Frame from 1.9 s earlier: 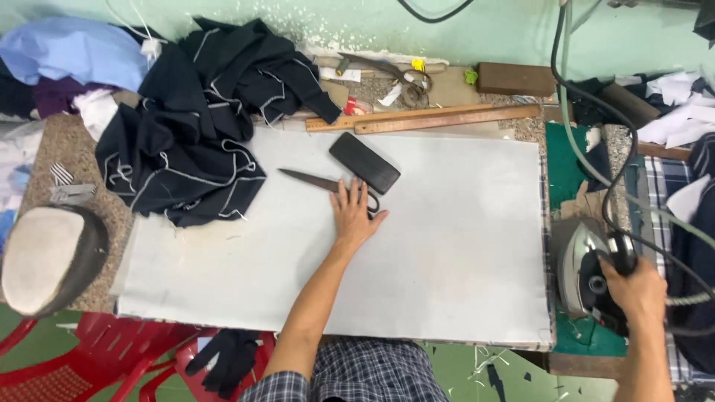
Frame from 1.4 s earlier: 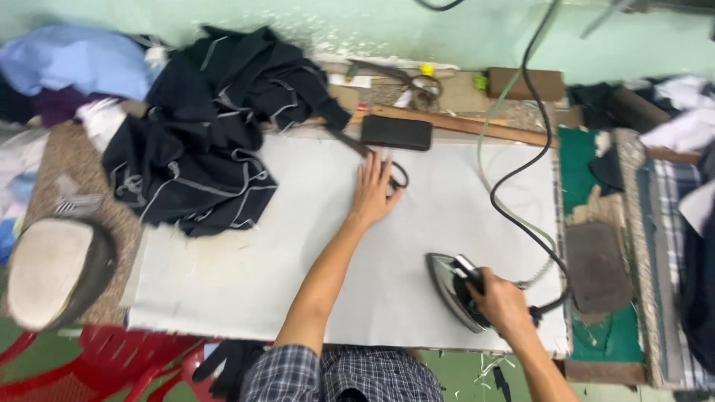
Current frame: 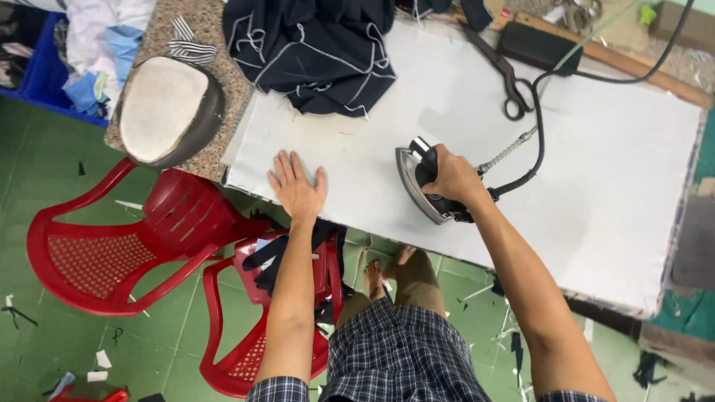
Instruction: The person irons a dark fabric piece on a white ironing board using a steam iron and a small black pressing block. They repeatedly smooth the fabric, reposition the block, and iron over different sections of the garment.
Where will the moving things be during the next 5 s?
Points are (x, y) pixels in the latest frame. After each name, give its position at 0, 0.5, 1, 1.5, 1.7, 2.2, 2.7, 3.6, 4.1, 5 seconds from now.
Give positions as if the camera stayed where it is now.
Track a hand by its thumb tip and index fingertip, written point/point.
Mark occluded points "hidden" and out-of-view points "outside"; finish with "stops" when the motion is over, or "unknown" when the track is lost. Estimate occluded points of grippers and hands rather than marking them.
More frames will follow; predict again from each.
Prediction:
steam iron: (430, 184) (431, 187) (431, 188) (431, 189) (435, 190) (538, 213) (634, 161) (642, 142) (638, 147) (638, 147)
dark navy fabric piece with chalk mark: (316, 61) (316, 61) (316, 61) (316, 61) (316, 61) (316, 61) (316, 61) (316, 61) (316, 61) (483, 135)
left hand: (320, 170)/(293, 153) (321, 171)/(293, 153) (320, 171)/(294, 155) (320, 171)/(293, 155) (319, 172)/(293, 155) (320, 172)/(293, 153) (455, 155)/(452, 118) (496, 142)/(496, 111) (356, 168)/(347, 143) (319, 157)/(301, 134)
right hand: (423, 193)/(434, 160) (431, 189)/(437, 161) (416, 173)/(432, 152) (416, 166)/(433, 154) (422, 168)/(440, 164) (530, 195)/(548, 196) (634, 137)/(653, 144) (643, 116)/(662, 123) (517, 106)/(536, 90) (615, 185)/(632, 158)

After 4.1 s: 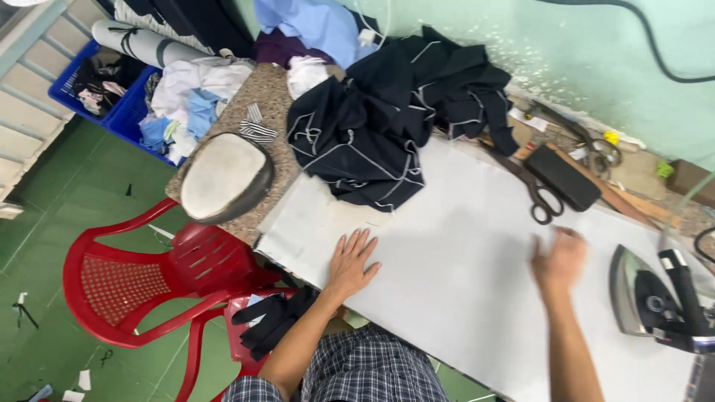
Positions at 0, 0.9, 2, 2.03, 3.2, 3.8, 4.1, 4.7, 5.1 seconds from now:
dark navy fabric piece with chalk mark: (360, 151) (502, 263) (524, 301) (523, 302) (472, 317) (472, 317) (532, 308) (499, 305) (635, 392)
dark navy fabric piece with white stitching: hidden (356, 142) (352, 174) (354, 173) (520, 290) (551, 310) (317, 187) (350, 168) (350, 168)
left hand: (380, 263)/(375, 237) (348, 244)/(336, 221) (345, 222)/(349, 216) (356, 224)/(359, 220) (391, 274)/(391, 263) (578, 333)/(563, 271) (287, 195)/(285, 183) (436, 337)/(481, 296) (517, 260)/(524, 261)
right hand: (537, 237)/(556, 228) (629, 344)/(644, 324) (482, 314)/(484, 301) (481, 311)/(482, 299) (597, 351)/(598, 341) (515, 328)/(519, 301) (494, 316)/(515, 301) (477, 356)/(463, 351) outside

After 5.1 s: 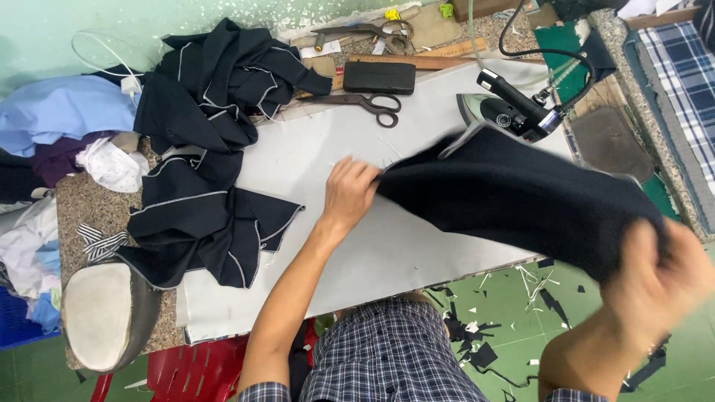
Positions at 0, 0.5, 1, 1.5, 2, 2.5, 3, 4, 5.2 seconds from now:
dark navy fabric piece with chalk mark: (520, 201) (345, 215) (344, 220) (413, 212) (415, 218) (410, 220) (344, 240) (362, 245) (354, 233)
dark navy fabric piece with white stitching: (188, 221) (188, 221) (188, 221) (178, 214) (167, 210) (156, 201) stops
dark navy fabric piece with white stitching: (266, 220) (266, 220) (266, 220) (257, 214) (198, 208) (214, 183) stops
left hand: (374, 177)/(377, 174) (272, 173)/(277, 153) (286, 230)/(275, 213) (279, 242)/(222, 224) (180, 208)/(170, 204) (328, 266)/(289, 243) (240, 263)/(237, 277) (364, 294)/(357, 272) (308, 230)/(293, 210)
right hand: (643, 227)/(644, 216) (327, 346)/(310, 310) (379, 226)/(379, 196) (447, 234)/(467, 203) (455, 242)/(467, 215) (446, 244)/(459, 222) (420, 258)/(424, 231) (436, 287)/(439, 265) (394, 204)/(400, 181)

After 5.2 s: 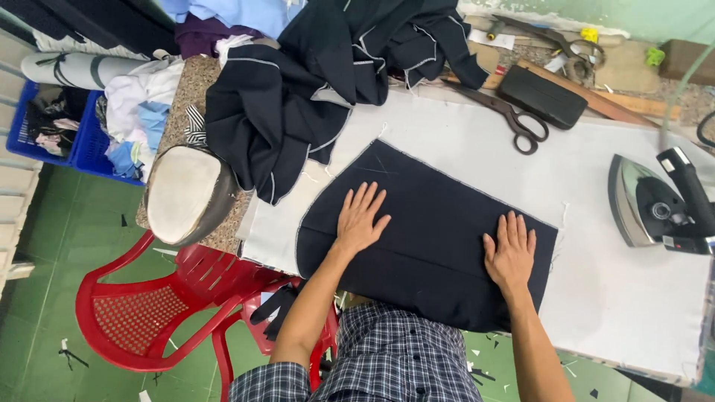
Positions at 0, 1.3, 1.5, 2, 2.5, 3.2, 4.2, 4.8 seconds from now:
steam iron: (656, 204) (656, 204) (656, 204) (656, 204) (662, 205) (640, 216) (352, 197) (432, 231)
dark navy fabric piece with chalk mark: (427, 240) (426, 237) (425, 242) (424, 244) (417, 240) (412, 244) stops
left hand: (390, 217)/(385, 191) (351, 241)/(331, 222) (353, 241)/(333, 223) (353, 243)/(333, 222) (409, 246)/(394, 223) (557, 304)/(553, 270) (337, 227)/(312, 208) (390, 215)/(368, 189)
right hand: (484, 235)/(502, 216) (538, 329)/(541, 329) (502, 338)/(509, 332) (503, 345)/(511, 334) (646, 252)/(701, 231) (652, 193)/(676, 182) (320, 191)/(333, 178) (414, 219)/(428, 206)

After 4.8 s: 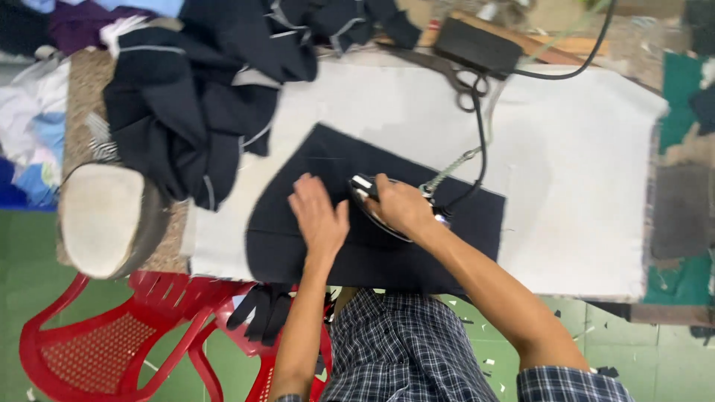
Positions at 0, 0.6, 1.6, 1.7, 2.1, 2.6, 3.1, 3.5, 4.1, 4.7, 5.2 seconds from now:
steam iron: (391, 208) (495, 207) (494, 206) (493, 207) (492, 206) (491, 206) (491, 208) (491, 208) (494, 209) (378, 216) (275, 196)
left hand: (345, 200)/(316, 178) (405, 186)/(384, 161) (318, 198)/(292, 183) (317, 198)/(292, 183) (316, 199)/(291, 183) (316, 199)/(291, 184) (316, 199)/(291, 184) (317, 200)/(291, 184) (318, 201)/(293, 185) (308, 208)/(280, 193) (260, 232)/(226, 227)
right hand: (369, 202)/(381, 185) (501, 206)/(507, 195) (496, 207)/(504, 195) (495, 207)/(503, 195) (495, 209)/(502, 194) (495, 210)/(501, 195) (495, 209)/(501, 195) (496, 209)/(503, 197) (496, 209)/(505, 198) (344, 223)/(347, 203) (238, 207)/(242, 189)

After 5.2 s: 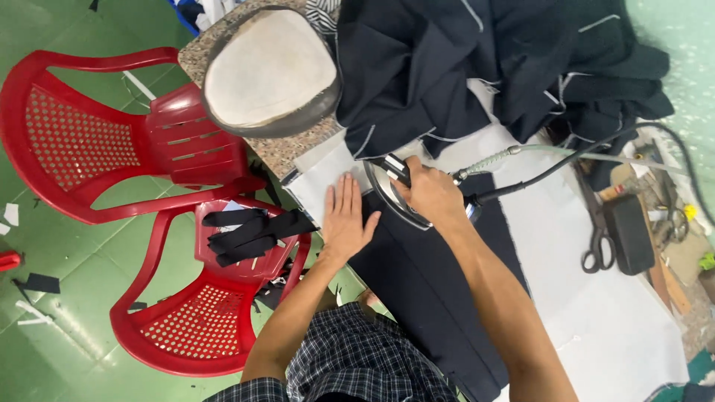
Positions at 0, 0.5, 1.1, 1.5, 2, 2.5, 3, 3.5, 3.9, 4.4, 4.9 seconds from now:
steam iron: (407, 191) (404, 177) (524, 316) (574, 364) (570, 364) (567, 365) (570, 366) (568, 364) (566, 365) (493, 288) (434, 180)
left hand: (382, 213)/(357, 180) (376, 213)/(354, 181) (480, 241)/(485, 208) (482, 239)/(490, 210) (482, 240)/(488, 209) (482, 241)/(487, 210) (481, 240)/(485, 208) (480, 239)/(485, 208) (478, 240)/(484, 209) (417, 213)/(418, 180) (389, 197)/(387, 164)
right hand: (397, 183)/(413, 172) (390, 162)/(405, 149) (523, 308)/(536, 299) (575, 360)/(584, 352) (573, 356)/(582, 348) (571, 356)/(579, 347) (572, 359)/(580, 350) (571, 358)/(578, 349) (568, 358)/(575, 350) (485, 277)/(490, 268) (424, 156)/(438, 136)

